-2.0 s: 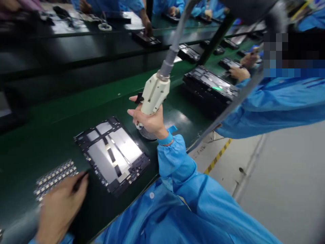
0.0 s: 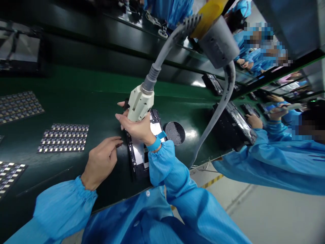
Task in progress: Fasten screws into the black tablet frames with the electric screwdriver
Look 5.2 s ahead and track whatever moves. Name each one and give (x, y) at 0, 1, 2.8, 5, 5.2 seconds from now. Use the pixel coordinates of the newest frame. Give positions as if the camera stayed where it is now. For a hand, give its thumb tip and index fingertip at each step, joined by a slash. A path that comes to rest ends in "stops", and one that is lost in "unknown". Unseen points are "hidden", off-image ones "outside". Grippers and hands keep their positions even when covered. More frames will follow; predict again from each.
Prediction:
white electric screwdriver: (140, 104) (137, 104) (139, 115) (193, 114) (192, 114)
black tablet frame: (145, 144) (146, 144) hidden (154, 141) (154, 141)
left hand: (114, 146)/(123, 142) (148, 178)/(152, 169) unknown
right hand: (113, 115)/(118, 106) (111, 117)/(117, 113) (132, 128)/(140, 126) (179, 116)/(180, 112) (177, 117)/(179, 112)

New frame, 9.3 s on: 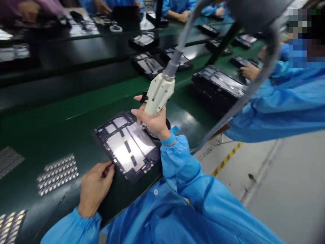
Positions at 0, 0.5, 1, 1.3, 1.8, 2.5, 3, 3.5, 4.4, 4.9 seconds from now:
white electric screwdriver: (159, 95) (93, 117) (96, 116) (98, 112) (102, 108) (99, 107) (99, 105) (131, 90) (160, 95) (160, 95)
black tablet frame: (128, 146) (122, 150) (119, 151) (118, 153) (124, 149) (125, 146) (126, 145) (127, 146) stops
left hand: (112, 167)/(112, 165) (112, 162)/(112, 149) (109, 160)/(110, 150) (102, 152)/(103, 147) (102, 147)/(104, 148) (105, 147)/(104, 147) (104, 147)/(101, 146) (125, 146)/(123, 144) (106, 175)/(96, 157) unknown
right hand: (126, 111)/(130, 102) (68, 140)/(75, 129) (72, 137)/(80, 135) (70, 136)/(81, 136) (72, 131)/(85, 130) (82, 127)/(87, 120) (82, 128)/(88, 120) (117, 108)/(126, 104) (145, 103)/(148, 102) (144, 104)/(146, 102)

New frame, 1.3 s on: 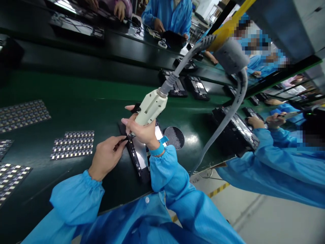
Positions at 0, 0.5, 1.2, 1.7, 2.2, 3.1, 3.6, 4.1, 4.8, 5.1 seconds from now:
white electric screwdriver: (151, 108) (155, 106) (145, 103) (147, 102) (181, 102) (193, 114) (193, 114) (200, 111) (149, 107) (148, 106)
left hand: (126, 141)/(126, 137) (126, 137)/(123, 138) (129, 138)/(125, 138) (126, 137)/(120, 135) (148, 145)/(143, 142) (121, 165)/(118, 144) unknown
right hand: (121, 118)/(127, 122) (126, 115)/(132, 118) (128, 114)/(131, 109) (129, 115)/(134, 110) (168, 112)/(170, 111) (180, 116)/(180, 115) (178, 117)/(178, 115) (176, 113)/(176, 109) (127, 117)/(131, 112) (122, 116)/(126, 110)

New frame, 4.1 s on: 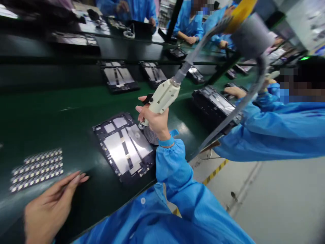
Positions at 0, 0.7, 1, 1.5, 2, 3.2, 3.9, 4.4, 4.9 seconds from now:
white electric screwdriver: (163, 98) (107, 107) (102, 106) (97, 110) (94, 115) (106, 113) (81, 126) (84, 125) (100, 111)
left hand: (80, 178)/(80, 170) (77, 151)/(78, 145) (94, 141)/(94, 140) (98, 141)/(95, 141) (67, 134)/(61, 133) (101, 126)/(82, 89) (96, 127)/(82, 102) (96, 128)/(87, 110) (45, 154)/(47, 140)
right hand: (136, 106)/(138, 102) (83, 123)/(90, 116) (71, 125)/(79, 116) (65, 128)/(76, 119) (70, 134)/(73, 127) (66, 134)/(78, 128) unknown

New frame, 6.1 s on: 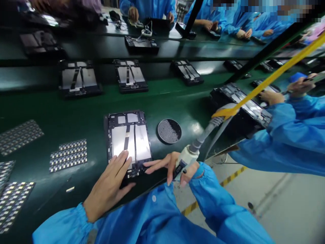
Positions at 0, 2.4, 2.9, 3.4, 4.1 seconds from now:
white electric screwdriver: (186, 160) (196, 111) (183, 110) (188, 109) (117, 107)
black tablet frame: (128, 143) (135, 145) (135, 145) (135, 145) (130, 149)
right hand: (188, 194)/(173, 186) (175, 115)/(176, 111) (166, 114)/(167, 110) (164, 112)/(166, 107) (81, 129)/(91, 115)

